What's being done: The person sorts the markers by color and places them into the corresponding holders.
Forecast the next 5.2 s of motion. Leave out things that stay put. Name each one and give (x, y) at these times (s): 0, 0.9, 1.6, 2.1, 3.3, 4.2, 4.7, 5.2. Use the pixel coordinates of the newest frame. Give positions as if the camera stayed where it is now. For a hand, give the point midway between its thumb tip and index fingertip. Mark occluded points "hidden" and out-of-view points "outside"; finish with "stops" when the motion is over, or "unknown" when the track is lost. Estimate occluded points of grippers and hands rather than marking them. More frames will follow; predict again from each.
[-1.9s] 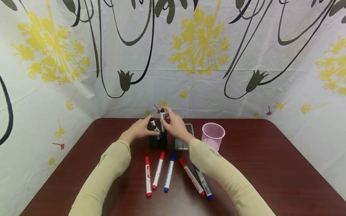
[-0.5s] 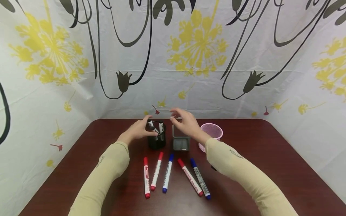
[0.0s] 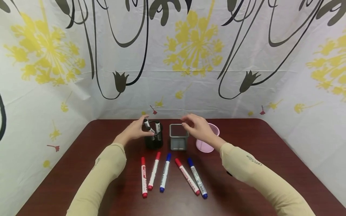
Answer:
blue-capped white marker: (165, 173) (165, 173) (165, 173) (166, 172) (170, 178) (176, 171) (176, 148) (177, 129)
left hand: (154, 125) (150, 128) (174, 171) (170, 181) (176, 185) (183, 168) (182, 141) (183, 122)
right hand: (185, 122) (191, 124) (188, 127) (188, 130) stops

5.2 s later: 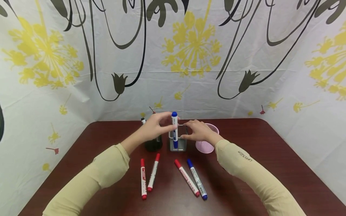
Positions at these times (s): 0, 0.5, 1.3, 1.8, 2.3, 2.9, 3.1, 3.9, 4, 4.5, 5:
blue-capped white marker: (175, 130) (175, 119) (175, 116) (176, 122) (176, 128) (177, 133) (177, 133) (180, 136) (182, 133) stops
left hand: (181, 123) (181, 111) (179, 109) (180, 117) (181, 123) (182, 128) (182, 128) (179, 121) (180, 124) (194, 158) (204, 181)

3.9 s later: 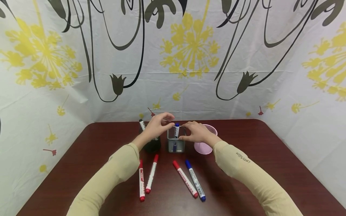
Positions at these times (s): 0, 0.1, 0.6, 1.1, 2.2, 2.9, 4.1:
blue-capped white marker: (195, 180) (195, 180) (195, 180) (195, 180) (203, 192) (198, 194) (180, 144)
left hand: (178, 122) (178, 125) (192, 159) (202, 182) (209, 193) (208, 199) (186, 138)

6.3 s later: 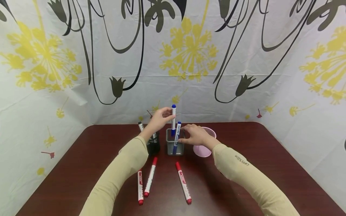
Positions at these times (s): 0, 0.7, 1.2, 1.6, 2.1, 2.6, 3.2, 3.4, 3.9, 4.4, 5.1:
blue-capped white marker: (174, 120) (174, 132) (173, 136) (173, 138) (176, 138) stops
left hand: (178, 113) (178, 125) (178, 128) (176, 125) (174, 131) (164, 156) (146, 176) (144, 180) (143, 183) (141, 184) (144, 185)
right hand: (183, 135) (183, 135) (183, 136) (183, 136) (185, 135) (202, 132) (212, 134) stops

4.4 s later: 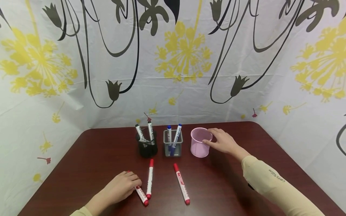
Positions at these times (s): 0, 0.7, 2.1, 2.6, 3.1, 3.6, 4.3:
red-capped white marker: (137, 189) (138, 187) (171, 168) (184, 156) (188, 138) (193, 127) (197, 118)
left hand: (139, 186) (142, 187) (177, 170) (188, 158) (193, 138) (198, 127) (202, 117)

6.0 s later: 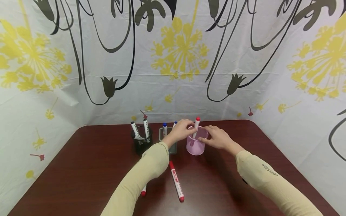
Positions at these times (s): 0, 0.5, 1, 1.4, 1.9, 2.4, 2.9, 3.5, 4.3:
red-capped white marker: (195, 130) (194, 137) (200, 139) stops
red-capped white marker: (177, 181) (177, 181) (177, 181) (177, 181) (177, 181) (177, 181) (175, 181) (176, 182) (186, 193)
left hand: (200, 129) (199, 134) (198, 134) (196, 138) (182, 161) (181, 186) (184, 193) (187, 191) (199, 197)

